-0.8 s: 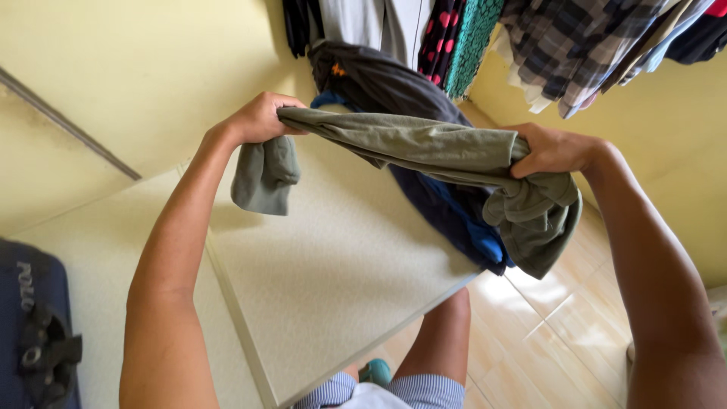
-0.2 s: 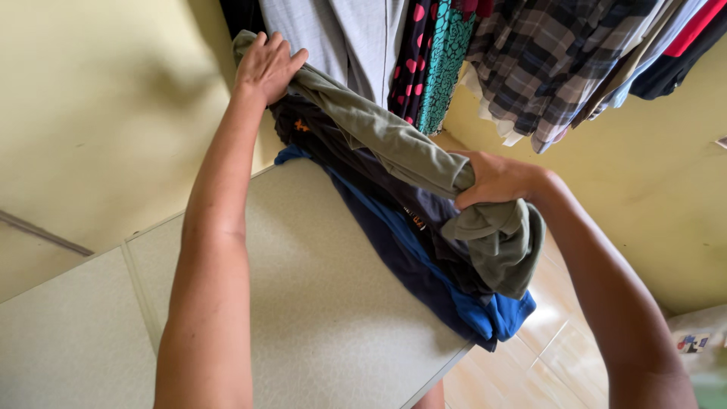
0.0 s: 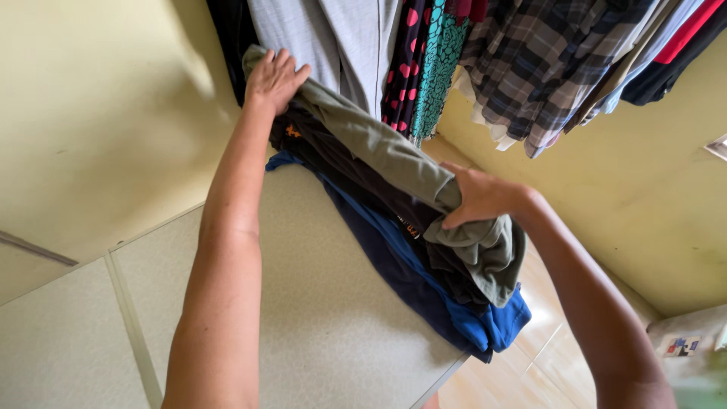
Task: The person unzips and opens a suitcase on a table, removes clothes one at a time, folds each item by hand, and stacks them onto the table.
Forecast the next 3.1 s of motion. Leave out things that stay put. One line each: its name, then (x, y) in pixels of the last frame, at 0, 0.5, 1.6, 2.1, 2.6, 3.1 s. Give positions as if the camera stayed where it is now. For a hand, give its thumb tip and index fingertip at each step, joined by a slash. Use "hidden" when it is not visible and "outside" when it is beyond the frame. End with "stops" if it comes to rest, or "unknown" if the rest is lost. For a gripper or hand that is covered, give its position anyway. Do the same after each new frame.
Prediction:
olive green garment: (403, 165) (396, 173) (379, 161) (433, 220) stops
left hand: (275, 85)/(304, 67) (300, 109)/(321, 83) (305, 140)/(326, 102) (302, 273)/(296, 261) (270, 395)/(267, 394) outside
right hand: (445, 228)/(436, 165) (418, 221)/(429, 164) (391, 192)/(407, 142) (392, 288)/(393, 282) (415, 389)/(416, 382) outside

